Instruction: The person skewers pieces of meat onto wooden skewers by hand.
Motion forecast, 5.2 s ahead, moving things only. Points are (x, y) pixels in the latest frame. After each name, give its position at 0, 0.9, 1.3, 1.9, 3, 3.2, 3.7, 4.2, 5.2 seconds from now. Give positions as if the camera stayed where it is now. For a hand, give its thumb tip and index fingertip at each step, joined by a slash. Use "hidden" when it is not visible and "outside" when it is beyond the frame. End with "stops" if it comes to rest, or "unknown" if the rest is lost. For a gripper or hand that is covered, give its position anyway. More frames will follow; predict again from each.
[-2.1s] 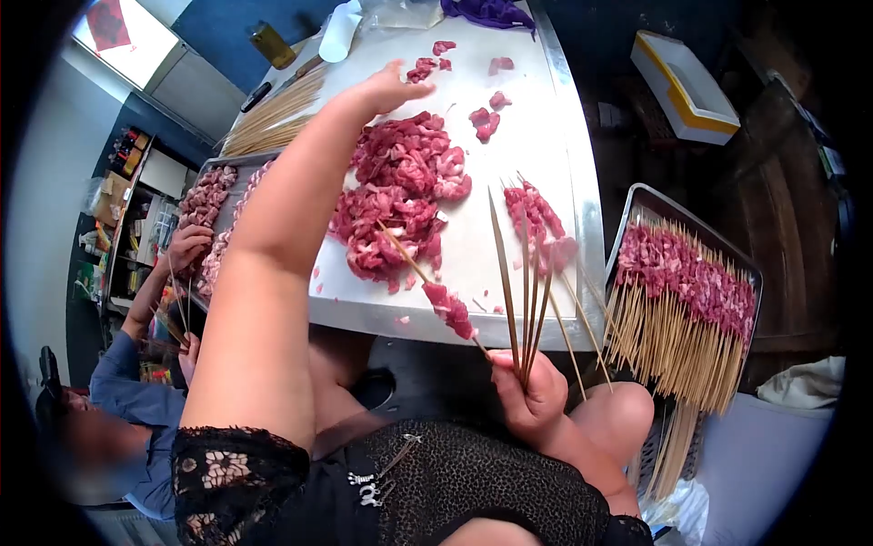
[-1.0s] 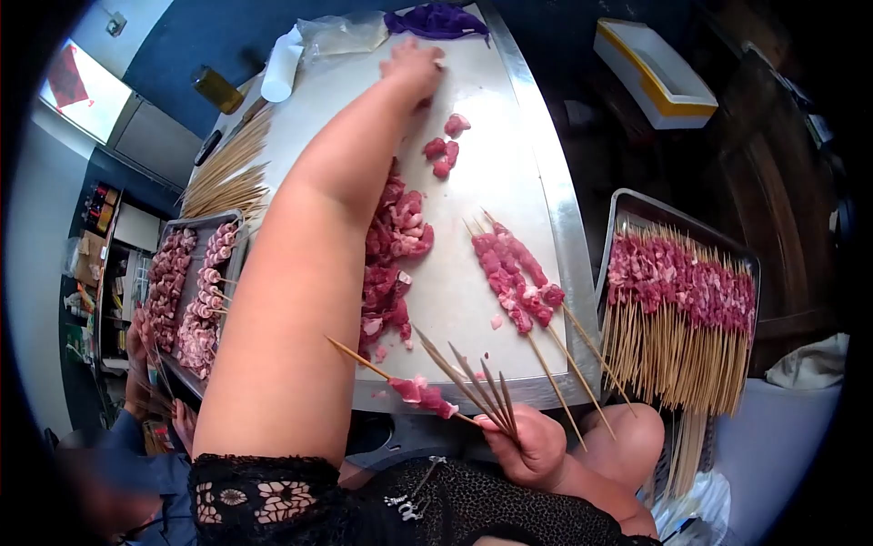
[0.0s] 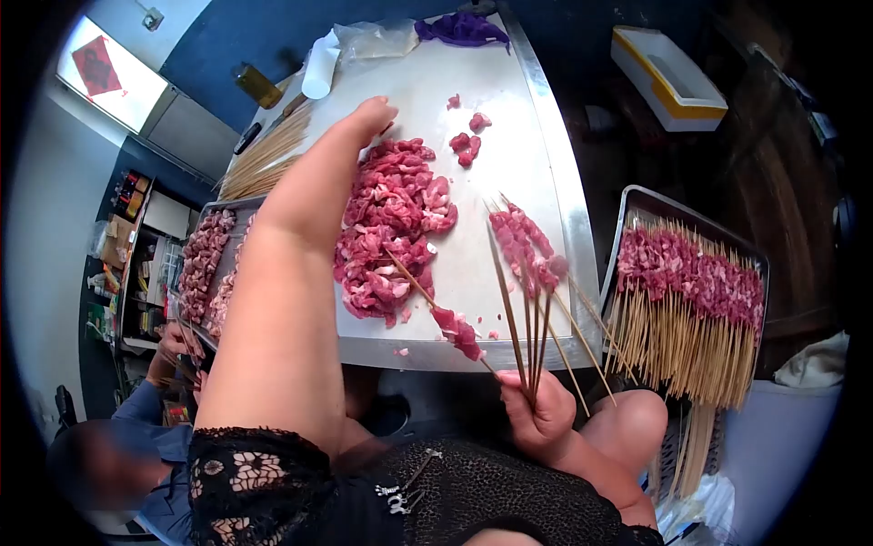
bunch of bare wooden skewers: (528, 334) (556, 315) (523, 330) (511, 331) (499, 339) (496, 336) (495, 330) (489, 325) (494, 318)
wooden skewer with meat: (450, 325) (486, 278) (465, 315) (454, 312) (440, 322) (439, 321) (437, 314) (437, 312) (442, 306)
piece of raw meat: hidden hidden (394, 301) (343, 266) (357, 264) (361, 260) (369, 271) (370, 282) (411, 288)
left hand: (397, 109)/(390, 97) (426, 238)/(433, 216) (404, 316)/(388, 304) (346, 276)/(348, 249) (344, 259)/(366, 251) (353, 257)/(371, 252) (359, 268)/(365, 251) (352, 272)/(368, 255) (379, 273)/(408, 266)
right hand: (506, 389)/(504, 373) (517, 377)/(514, 360) (511, 393)/(508, 376) (501, 389)/(502, 371) (496, 392)/(493, 376) (495, 389)/(493, 374) (490, 387)/(488, 370) (490, 381)/(488, 366) (488, 378)/(484, 360)

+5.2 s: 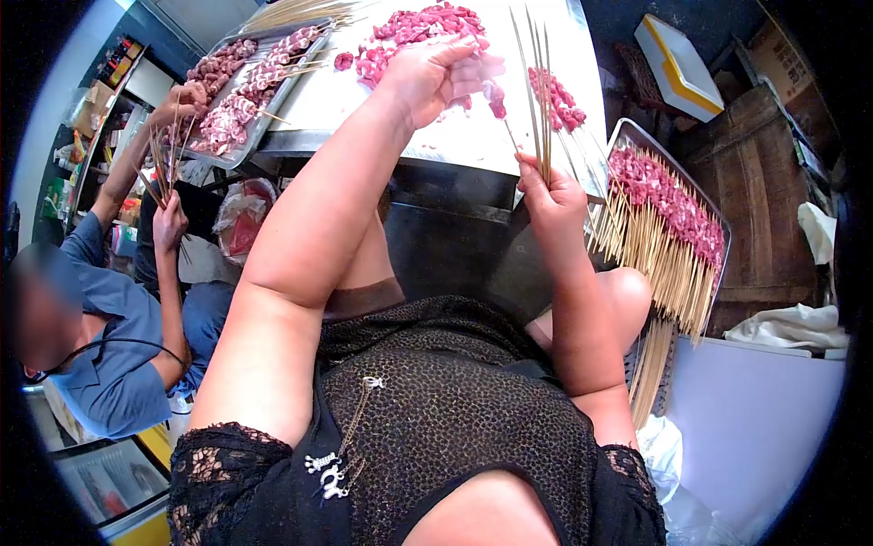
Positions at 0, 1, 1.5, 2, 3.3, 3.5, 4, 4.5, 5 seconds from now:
bunch of bare wooden skewers: (542, 112) (543, 122) (572, 118) (601, 110) (538, 138) (536, 136) (540, 125) (546, 131) (538, 122)
wooden skewer with meat: (495, 98) (500, 99) (518, 84) (556, 107) hidden hidden hidden hidden hidden
piece of raw meat: (484, 66) (494, 69) (507, 55) hidden hidden hidden hidden hidden hidden
piece of raw meat: hidden hidden hidden hidden (446, 40) (448, 40) (457, 45) (459, 51) (452, 47)
left hand: (466, 43)/(487, 50) (488, 49)/(496, 52) (462, 19)/(505, 40) (440, 74)/(443, 67) (443, 32)/(451, 35) (445, 32)/(450, 34) (449, 33)/(460, 36) (452, 42)/(460, 47) (445, 39)/(456, 44)
right hand: (524, 167)/(519, 156) (521, 172)/(506, 163) (548, 170)/(536, 159) (603, 154)/(605, 143) (517, 181)/(519, 176) (519, 180)/(516, 172) (523, 179)/(520, 166) (541, 176)/(538, 165) (523, 177)/(519, 166)

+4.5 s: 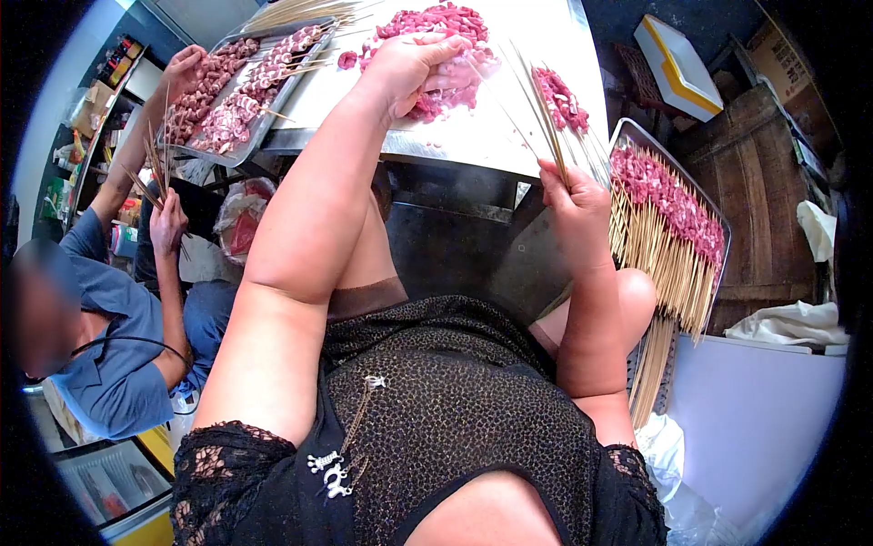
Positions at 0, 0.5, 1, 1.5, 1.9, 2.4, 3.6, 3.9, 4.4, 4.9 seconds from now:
bunch of bare wooden skewers: (551, 130) (542, 121) (557, 114) (545, 116) (546, 116) (546, 117) (543, 112) (551, 116) (541, 116) (542, 113)
wooden skewer with meat: (505, 112) (496, 111) (510, 108) (497, 106) (497, 107) (501, 107) (498, 104) (507, 107) (497, 108) (489, 101)
piece of raw meat: hidden hidden (460, 43) (452, 30) (454, 30) (466, 38) (473, 41) (477, 39) (475, 40) (463, 45)
left hand: (458, 41)/(466, 47) (451, 39)/(462, 43) (456, 46)/(461, 33) (442, 25)/(462, 27) (442, 25)/(462, 26) (458, 35)/(476, 38) (464, 34)/(474, 30) (467, 33)/(485, 39) (465, 36)/(483, 40) (444, 25)/(470, 28)
right hand: (546, 174)/(543, 164) (528, 175)/(524, 165) (535, 169)/(531, 158) (527, 174)/(523, 162) (525, 173)/(521, 161) (530, 170)/(526, 159) (528, 175)/(521, 160) (534, 175)/(526, 162) (523, 169)/(513, 158) (513, 168)/(509, 153)

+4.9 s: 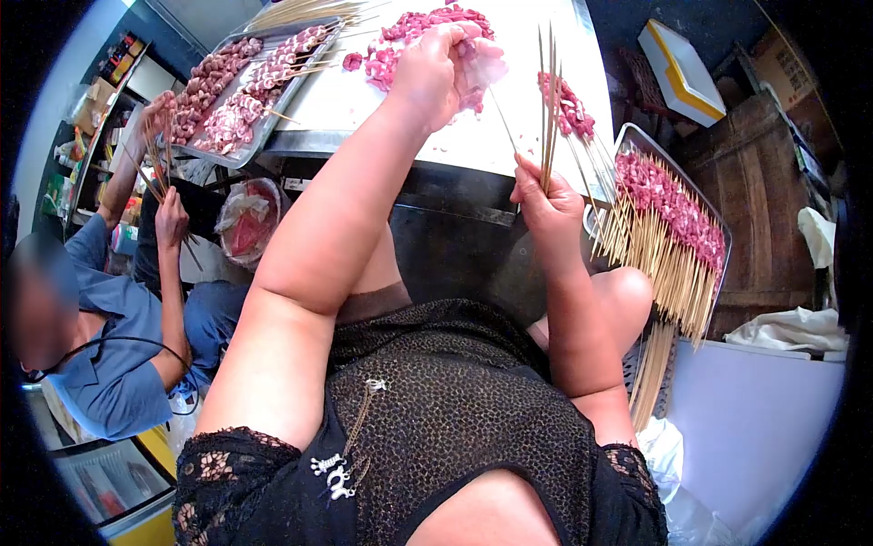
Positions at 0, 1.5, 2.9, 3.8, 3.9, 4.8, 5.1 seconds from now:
bunch of bare wooden skewers: (550, 120) (586, 135) (544, 130) (565, 123) (565, 123) (542, 126) (543, 125)
wooden skewer with meat: (496, 106) (537, 116) (491, 119) (516, 103) (516, 103) (490, 117) (492, 115)
piece of raw meat: (472, 51) (539, 122) (499, 134) (520, 118) (520, 119) (500, 135) (501, 134)
piece of raw meat: hidden (432, 103) (456, 55) (510, 85) (511, 86) (485, 108) (487, 106)
piece of raw meat: hidden hidden hidden hidden (462, 105) (449, 43) (459, 46)
left hand: (454, 30)/(480, 33) (427, 108)/(431, 97) (450, 38)/(464, 46) (453, 120)/(448, 110) (457, 114)/(453, 107) (445, 37)/(467, 43) (452, 41)/(474, 47)
right hand: (520, 175)/(516, 160) (550, 171)/(540, 156) (518, 180)/(508, 168) (532, 165)/(524, 151) (532, 167)/(524, 153) (520, 180)/(511, 169) unknown

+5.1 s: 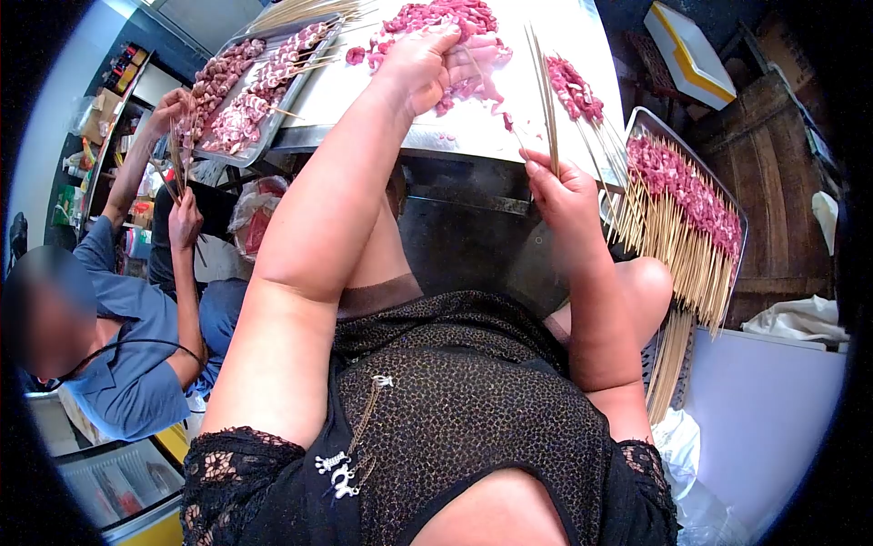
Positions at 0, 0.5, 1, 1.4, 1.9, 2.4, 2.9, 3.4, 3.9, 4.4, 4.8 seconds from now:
bunch of bare wooden skewers: (550, 109) (552, 107) (547, 104) (564, 98) (594, 107) (595, 109) (575, 108) (565, 106) (551, 110) (555, 107) (556, 102)
wooden skewer with meat: (497, 101) (499, 98) (495, 94) (513, 85) (540, 80) (541, 82) (521, 89) (511, 91) (497, 100) (502, 97) (503, 93)
piece of raw meat: (507, 119) (509, 117) (504, 113) (517, 98) (546, 98) (548, 103) (529, 110) (520, 112) (510, 121) (512, 118) (512, 113)
piece of raw meat: (458, 33) (467, 32) (466, 32) (502, 55) (530, 47) (531, 51) (511, 67) (500, 70) hidden hidden hidden
piece of raw meat: hidden hidden hidden hidden hidden (445, 94) (453, 46) (450, 30) (455, 28) (470, 37) (467, 29)
left hand: (451, 28)/(474, 33) (460, 24)/(484, 33) (454, 24)/(480, 30) (492, 46)/(512, 49) (461, 67)/(460, 62) (431, 89)/(442, 84) (447, 42)/(457, 44) (444, 27)/(451, 30) (447, 23)/(459, 23) (463, 30)/(480, 35) (463, 26)/(480, 28)

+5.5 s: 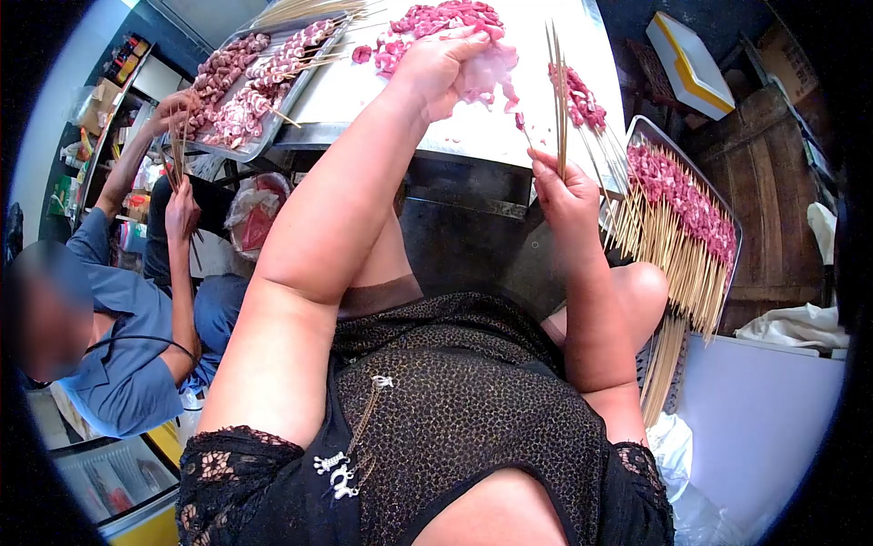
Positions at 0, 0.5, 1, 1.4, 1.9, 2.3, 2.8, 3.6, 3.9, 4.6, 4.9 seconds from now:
bunch of bare wooden skewers: (562, 109) (559, 114) (549, 111) (549, 112) (561, 125) (624, 120) (580, 89) (554, 135) (567, 117) (558, 116) (558, 117)
wooden skewer with meat: (511, 98) (509, 98) (499, 84) (507, 95) (558, 80) (585, 70) (580, 96) hidden hidden hidden hidden
thin wooden skewer: hidden hidden hidden hidden hidden hidden hidden (531, 136) (526, 115) (518, 109) (517, 111)
piece of raw meat: (488, 44) (492, 61) hidden hidden hidden hidden hidden hidden hidden hidden hidden
piece of raw meat: hidden hidden hidden hidden hidden hidden (481, 86) (469, 44) (467, 36) (475, 42) (476, 42)
left hand: (481, 35)/(495, 35) (490, 41)/(508, 44) (474, 29)/(491, 34) (499, 27)/(517, 49) (506, 43)/(524, 59) (438, 2)/outside (482, 81)/(471, 75) (456, 38)/(468, 37) (454, 32)/(462, 24) (468, 42)/(476, 23) (479, 43)/(487, 37)
right hand: (537, 166)/(529, 153) (531, 165)/(517, 154) (528, 160)/(520, 144) (526, 171)/(517, 155) (535, 171)/(528, 156) (625, 150)/(628, 134) (572, 140)/(547, 145) (548, 173)/(532, 178) (545, 170)/(540, 153) stops

